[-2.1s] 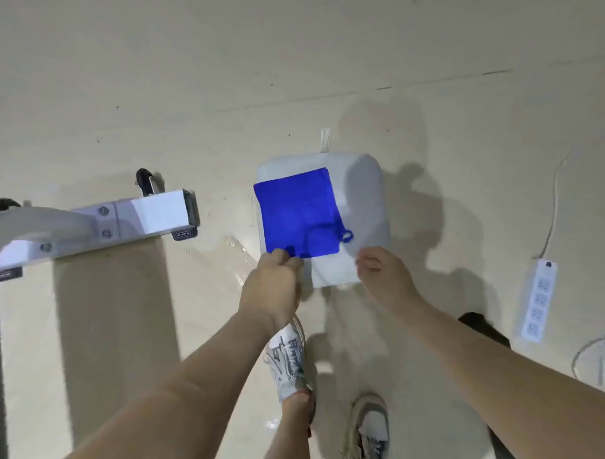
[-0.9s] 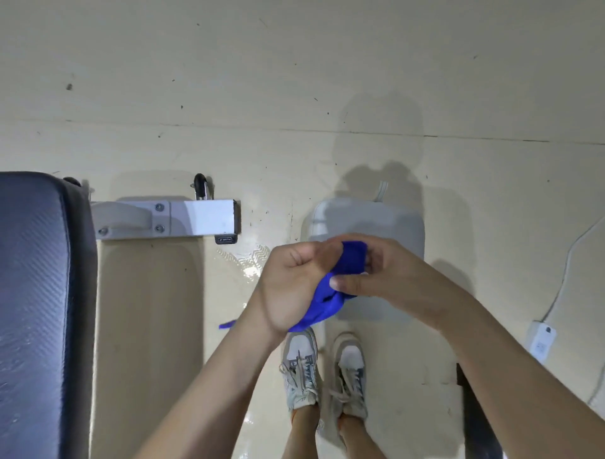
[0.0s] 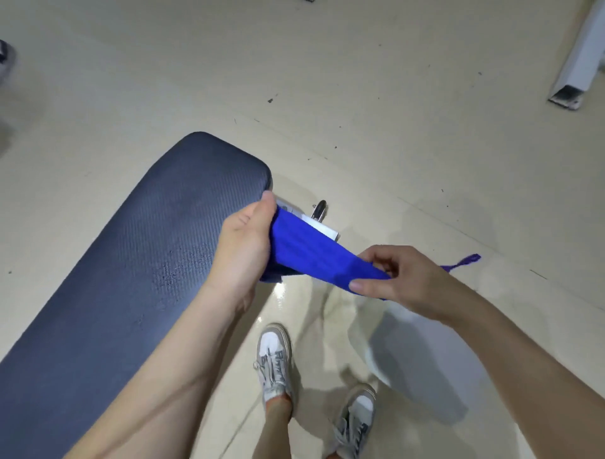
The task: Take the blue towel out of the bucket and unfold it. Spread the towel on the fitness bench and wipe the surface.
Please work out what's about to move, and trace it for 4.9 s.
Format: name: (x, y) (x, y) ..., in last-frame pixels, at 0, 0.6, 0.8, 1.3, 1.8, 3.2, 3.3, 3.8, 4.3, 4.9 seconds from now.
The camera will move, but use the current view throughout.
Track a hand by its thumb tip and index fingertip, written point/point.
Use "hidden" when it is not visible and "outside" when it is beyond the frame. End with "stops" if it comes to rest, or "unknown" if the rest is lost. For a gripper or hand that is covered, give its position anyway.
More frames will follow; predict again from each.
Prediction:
blue towel: (317, 253) (205, 141) (149, 60) (145, 75) (199, 172) (197, 184) (204, 169) (192, 154) (152, 140) (151, 162)
left hand: (276, 188)/(293, 228) (104, 59)/(124, 76) outside (93, 31)/(100, 17) (211, 162)/(204, 149) (206, 179)/(190, 166) (199, 160)/(182, 151) (194, 171)/(172, 145) (147, 142)/(138, 161) (136, 163)/(151, 167)
right hand: (348, 287)/(358, 283) (284, 150)/(282, 168) (229, 50)/(219, 61) (209, 118)/(199, 104) (242, 173)/(235, 153) (230, 195)/(224, 179) (228, 166)/(217, 150) (212, 156)/(222, 140) (169, 135)/(198, 134) (152, 150)/(168, 157)

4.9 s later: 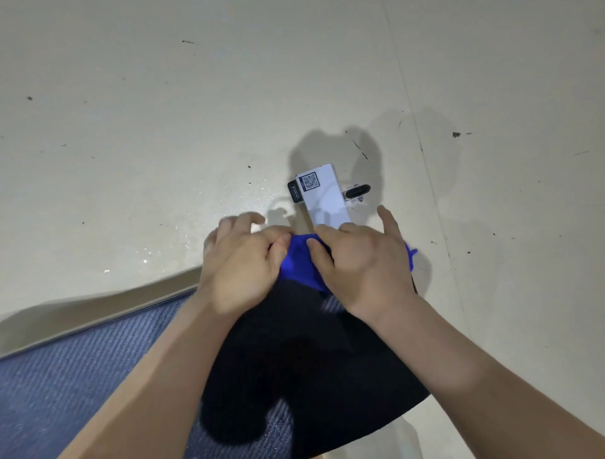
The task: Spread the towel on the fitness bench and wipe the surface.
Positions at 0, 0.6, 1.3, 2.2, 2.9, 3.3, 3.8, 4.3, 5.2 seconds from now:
blue towel: (307, 262) (316, 309) (236, 292) (204, 306) (235, 317) (274, 308) (354, 288) (405, 328) (392, 357)
left hand: (283, 232)/(292, 228) (333, 235)/(325, 255) (215, 283)/(231, 290) (119, 311)/(124, 269) (189, 315)/(194, 282) (246, 326)/(240, 298) (361, 296)/(340, 265) (435, 307)/(398, 279) (424, 328)/(412, 303)
right hand: (319, 236)/(328, 249) (322, 268)/(332, 245) (247, 291)/(246, 244) (243, 285)/(248, 275) (198, 330)/(213, 279) (245, 308)/(268, 270) (358, 267)/(376, 239) (432, 309)/(401, 311) (434, 359)/(441, 340)

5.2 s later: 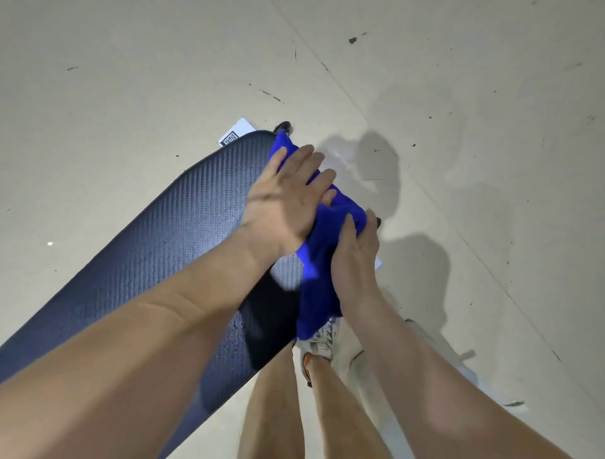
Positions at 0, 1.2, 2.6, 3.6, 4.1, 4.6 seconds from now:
blue towel: (320, 235) (247, 241) (232, 282) (195, 349) (40, 436) outside
left hand: (326, 190)/(320, 180) (231, 216)/(222, 173) (224, 270)/(226, 230) (189, 352)/(172, 313) outside outside
right hand: (351, 216)/(364, 204) (240, 245)/(256, 196) (234, 289)/(256, 242) (200, 366)/(209, 310) (26, 436)/(22, 382) outside

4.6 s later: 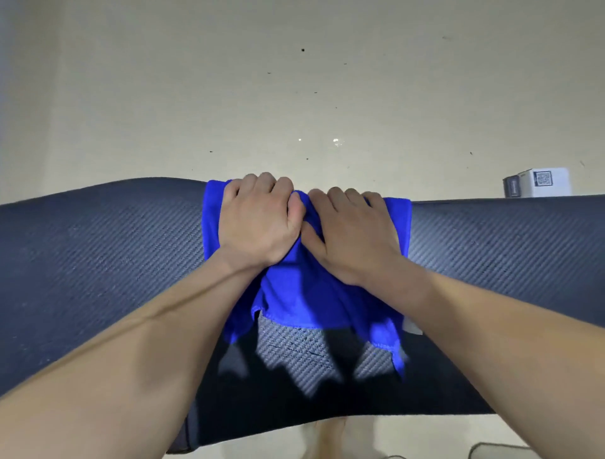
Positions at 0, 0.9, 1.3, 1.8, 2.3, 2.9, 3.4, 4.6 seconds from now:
blue towel: (304, 260) (503, 283) (439, 290) (256, 265) (116, 259) (1, 290) (42, 291) (544, 336)
left hand: (288, 191)/(275, 204) (496, 250)/(484, 201) (420, 264)/(417, 216) (235, 225)/(234, 181) (82, 211)/(80, 180) outside (21, 286)/outside (546, 345)/(550, 293)
right hand: (306, 222)/(321, 202) (511, 271)/(527, 222) (442, 285)/(465, 236) (258, 248)/(282, 202) (105, 229)/(123, 181) outside (36, 292)/(34, 254) (561, 360)/(597, 322)

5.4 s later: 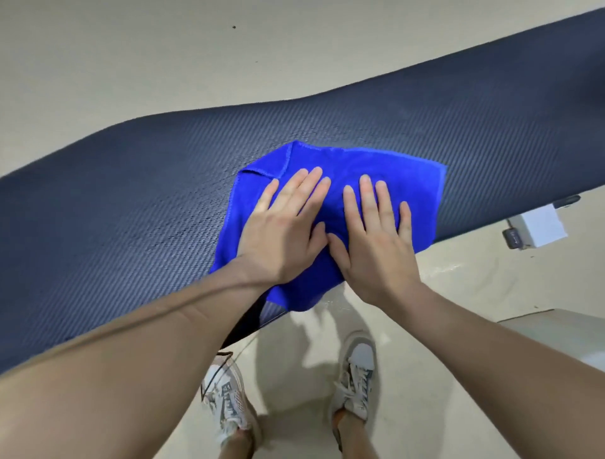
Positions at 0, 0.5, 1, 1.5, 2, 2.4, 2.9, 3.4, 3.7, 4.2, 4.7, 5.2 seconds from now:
blue towel: (326, 220) (145, 275) (22, 314) (8, 296) outside outside outside outside outside outside (93, 170) (87, 180)
left hand: (317, 224)/(320, 183) (123, 271)/(111, 229) outside outside outside outside outside outside outside outside (70, 135)/(78, 163) (44, 145)/(51, 183)
right hand: (334, 234)/(353, 193) (144, 284)/(156, 234) (6, 333)/(5, 288) outside outside outside outside outside outside outside/(4, 202) (86, 127)/(115, 135) (71, 132)/(108, 151)

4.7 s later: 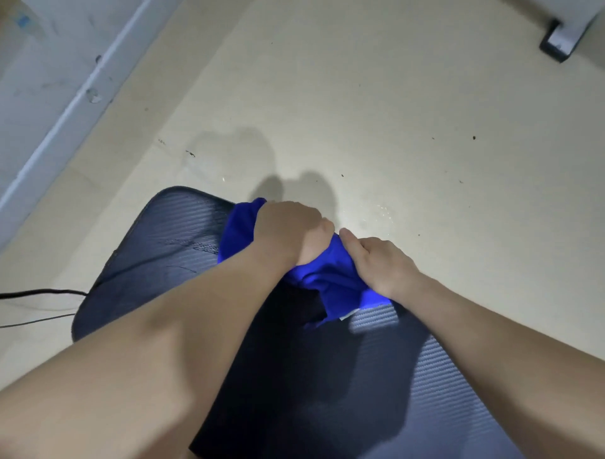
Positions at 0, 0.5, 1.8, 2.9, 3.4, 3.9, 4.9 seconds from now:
blue towel: (312, 263) (302, 270) (444, 358) outside (569, 430) outside outside
left hand: (321, 213)/(303, 237) (303, 220)/(272, 234) (454, 316)/(422, 320) outside (491, 350)/(495, 351) (551, 399)/(508, 388) outside
right hand: (341, 230)/(357, 266) (330, 230)/(332, 250) (479, 340)/(465, 315) outside outside (579, 430)/(551, 405) outside

